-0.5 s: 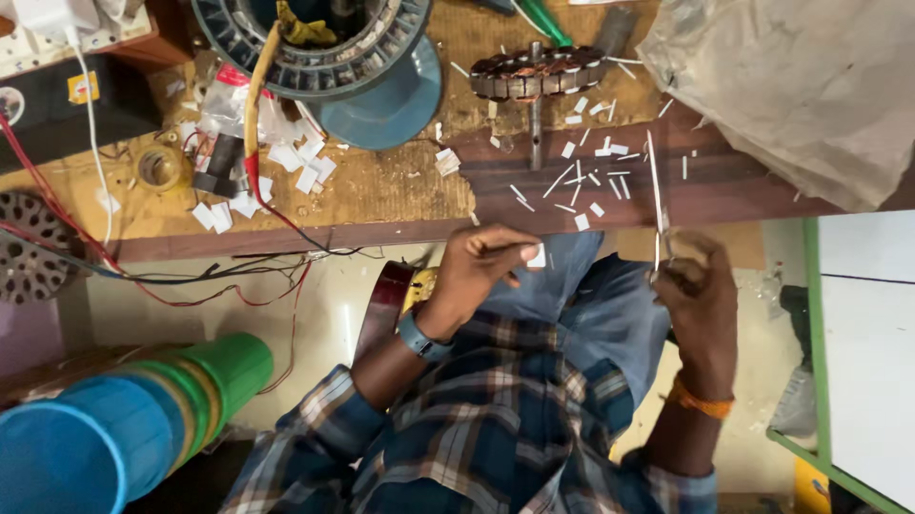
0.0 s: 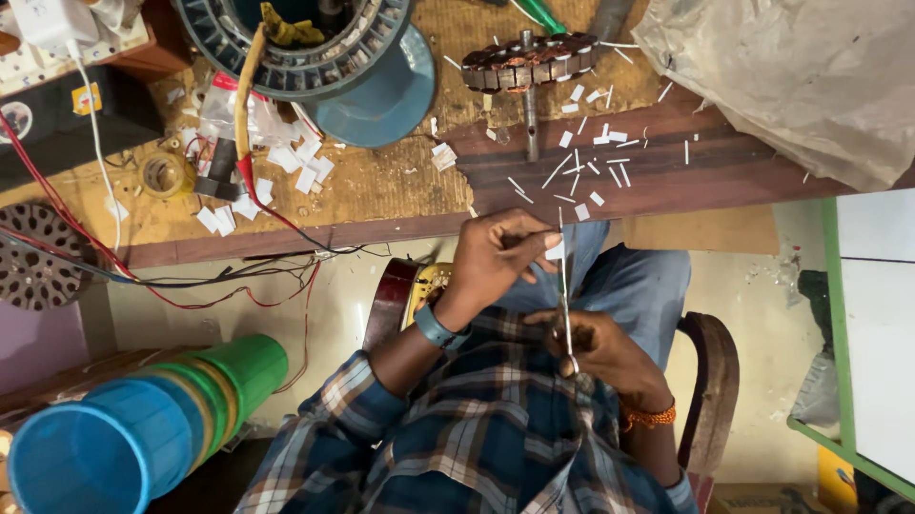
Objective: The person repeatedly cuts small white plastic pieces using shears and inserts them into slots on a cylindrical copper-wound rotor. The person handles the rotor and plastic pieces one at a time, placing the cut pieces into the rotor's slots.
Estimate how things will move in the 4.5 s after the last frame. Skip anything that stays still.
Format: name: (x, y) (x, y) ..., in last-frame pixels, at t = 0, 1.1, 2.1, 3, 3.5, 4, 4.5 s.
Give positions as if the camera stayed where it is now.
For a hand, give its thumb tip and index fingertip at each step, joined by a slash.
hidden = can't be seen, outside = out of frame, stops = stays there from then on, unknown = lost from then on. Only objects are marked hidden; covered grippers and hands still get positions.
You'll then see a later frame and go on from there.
long metal shears: (565, 300) (658, 252) (564, 274) (545, 284) (559, 298) (585, 289) (563, 288)
small white plastic piece: (553, 247) (551, 267) (542, 233) (524, 239) (536, 244) (540, 211) (547, 235)
left hand: (553, 238)/(553, 236) (550, 275)/(556, 261) (538, 230)/(541, 226) (521, 228)/(518, 233) (534, 235)/(535, 236) (533, 220)/(535, 187) (542, 230)/(544, 228)
right hand: (546, 373)/(529, 325) (569, 279)/(574, 252) (538, 339)/(526, 299) (544, 362)/(526, 328) (553, 371)/(540, 336) (556, 363)/(546, 316) (546, 364)/(529, 323)

